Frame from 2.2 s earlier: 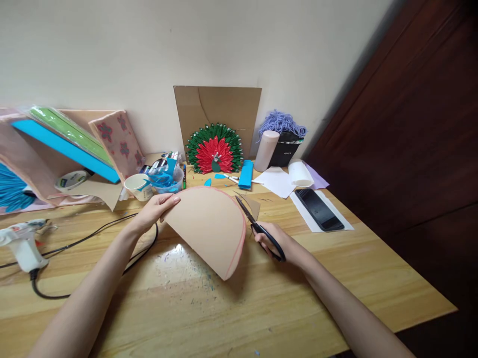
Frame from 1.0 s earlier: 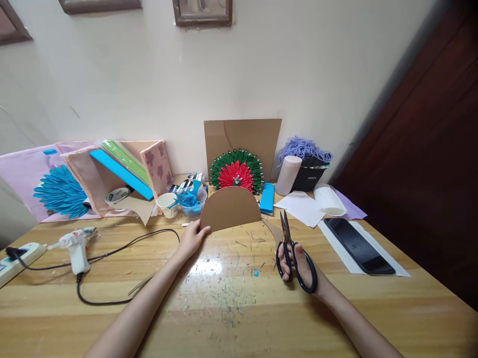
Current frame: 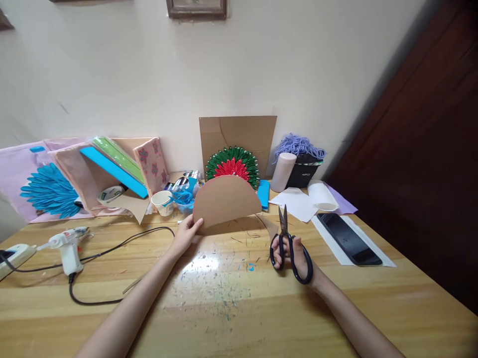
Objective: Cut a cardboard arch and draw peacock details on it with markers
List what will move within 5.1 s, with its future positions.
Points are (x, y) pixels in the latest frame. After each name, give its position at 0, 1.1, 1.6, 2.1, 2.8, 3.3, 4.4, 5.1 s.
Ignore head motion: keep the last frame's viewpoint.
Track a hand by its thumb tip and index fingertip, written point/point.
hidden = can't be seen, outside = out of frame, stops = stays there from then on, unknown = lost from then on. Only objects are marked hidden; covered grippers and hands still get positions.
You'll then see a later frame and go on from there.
brown cardboard arch: (226, 201) (232, 205) (234, 207) (231, 207) (232, 207) (216, 195) (206, 189) (206, 189)
black scissors: (288, 246) (289, 245) (291, 245) (286, 245) (292, 243) (299, 235) (287, 255) (287, 255)
curved cardboard offcuts: (270, 228) (270, 228) (270, 228) (270, 228) (270, 228) (270, 228) (270, 228) (271, 251)
left hand: (203, 219)/(205, 216) (205, 220)/(205, 221) (206, 222)/(208, 220) (204, 221)/(203, 221) (205, 221)/(206, 220) (196, 215)/(197, 214) (189, 213)/(192, 211) (190, 213)/(193, 212)
right hand: (298, 236)/(274, 249) (273, 244)/(277, 253) (278, 246)/(277, 254) (277, 249)/(275, 257) (282, 239)/(280, 250) (288, 232)/(299, 244) (253, 216)/(248, 208) (266, 243)/(266, 233)

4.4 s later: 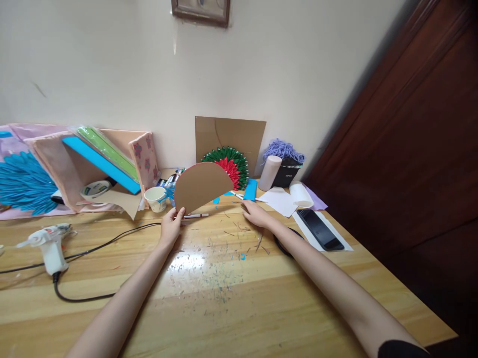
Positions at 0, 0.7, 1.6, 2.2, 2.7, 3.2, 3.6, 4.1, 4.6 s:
brown cardboard arch: (202, 186) (202, 186) (201, 186) (202, 186) (202, 187) (214, 204) (215, 205) (212, 197) (209, 192)
curved cardboard offcuts: (260, 233) (263, 239) (271, 243) (259, 250) (237, 233) (183, 154) (173, 189) hidden hidden
left hand: (186, 208)/(187, 207) (187, 208)/(188, 208) (187, 208)/(188, 208) (187, 209)/(188, 209) (186, 209)/(188, 210) (195, 216)/(196, 220) (195, 218)/(196, 222) (191, 213)/(192, 218) (190, 210)/(191, 214)
right hand: (244, 211)/(239, 205) (256, 235)/(256, 227) (249, 218)/(251, 217) (246, 256)/(238, 225) (243, 233)/(240, 236) (188, 160)/(191, 159) (170, 185)/(173, 183) (202, 168)/(202, 170) (253, 242)/(248, 239)

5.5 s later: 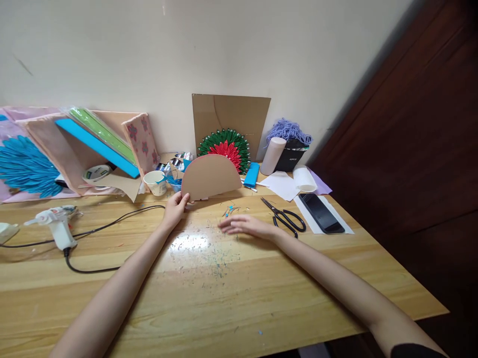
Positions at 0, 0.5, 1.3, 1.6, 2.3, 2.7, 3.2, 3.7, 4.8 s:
brown cardboard arch: (210, 177) (205, 174) (204, 177) (205, 184) (212, 185) (218, 185) (222, 181) (218, 191) (219, 177)
bunch of thin cardboard trimmings and blue scraps: (231, 212) (224, 205) (219, 193) (190, 164) (179, 163) hidden hidden hidden hidden
left hand: (189, 195)/(191, 198) (187, 192)/(187, 197) (187, 193)/(189, 196) (190, 197)/(191, 201) (192, 197)/(192, 203) (193, 198)/(194, 201) (195, 198)/(198, 196) (198, 190)/(200, 195) unknown
right hand: (231, 227)/(220, 227) (220, 221)/(225, 198) (220, 193)/(216, 192) (191, 165)/(186, 163) (182, 164)/(175, 165) (237, 181)/(238, 182) (253, 190)/(242, 188) (228, 208)/(226, 186) (261, 171)/(241, 167)

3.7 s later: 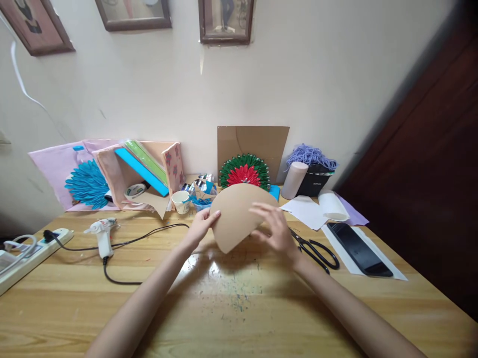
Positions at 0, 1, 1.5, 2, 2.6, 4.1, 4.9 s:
brown cardboard arch: (240, 214) (241, 200) (238, 201) (243, 217) (252, 214) (262, 225) (262, 227)
black scissors: (311, 250) (311, 250) (311, 250) (308, 249) (312, 233) (310, 243) (312, 243)
right hand: (250, 232)/(249, 210) (284, 197)/(262, 191) (262, 213)/(255, 210) (311, 246)/(314, 240) (303, 232)/(296, 240) (305, 242)/(290, 252) (303, 243)/(291, 254)

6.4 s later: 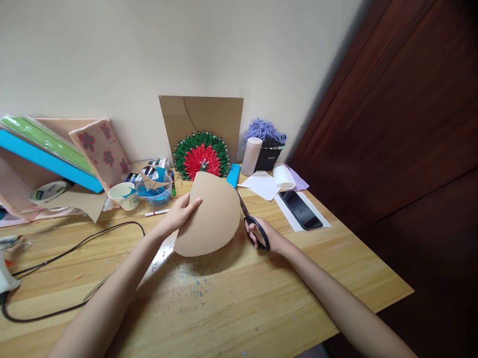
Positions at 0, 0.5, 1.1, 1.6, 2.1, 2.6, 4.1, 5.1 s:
brown cardboard arch: (210, 215) (210, 219) (201, 197) (214, 206) (230, 199) (206, 202) (205, 210) (207, 213)
black scissors: (252, 224) (251, 227) (262, 220) (270, 214) (270, 214) (262, 214) (238, 226) (240, 227)
left hand: (203, 199)/(203, 202) (204, 204)/(204, 206) (190, 190)/(191, 191) (213, 213)/(210, 206) (206, 210)/(203, 209) (196, 199)/(192, 194) (195, 192)/(194, 194) (200, 194)/(198, 196)

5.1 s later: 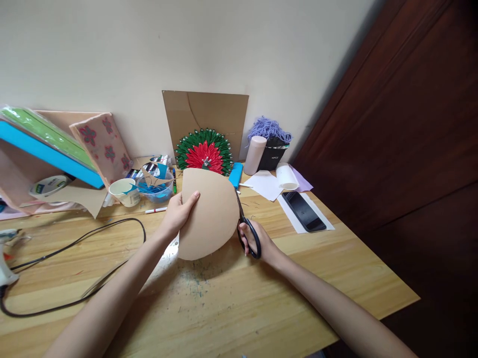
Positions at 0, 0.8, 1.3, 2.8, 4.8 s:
brown cardboard arch: (208, 212) (208, 216) (207, 218) (230, 208) (190, 219)
black scissors: (246, 229) (248, 230) (248, 227) (273, 204) (272, 210)
left hand: (202, 192)/(200, 194) (203, 195)/(201, 199) (204, 196)/(202, 200) (209, 211)/(207, 209) (153, 224)/(162, 226)
right hand: (239, 222)/(240, 234) (255, 222)/(241, 238) (251, 221)/(242, 234) (259, 202)/(259, 202) (203, 203)/(201, 203)

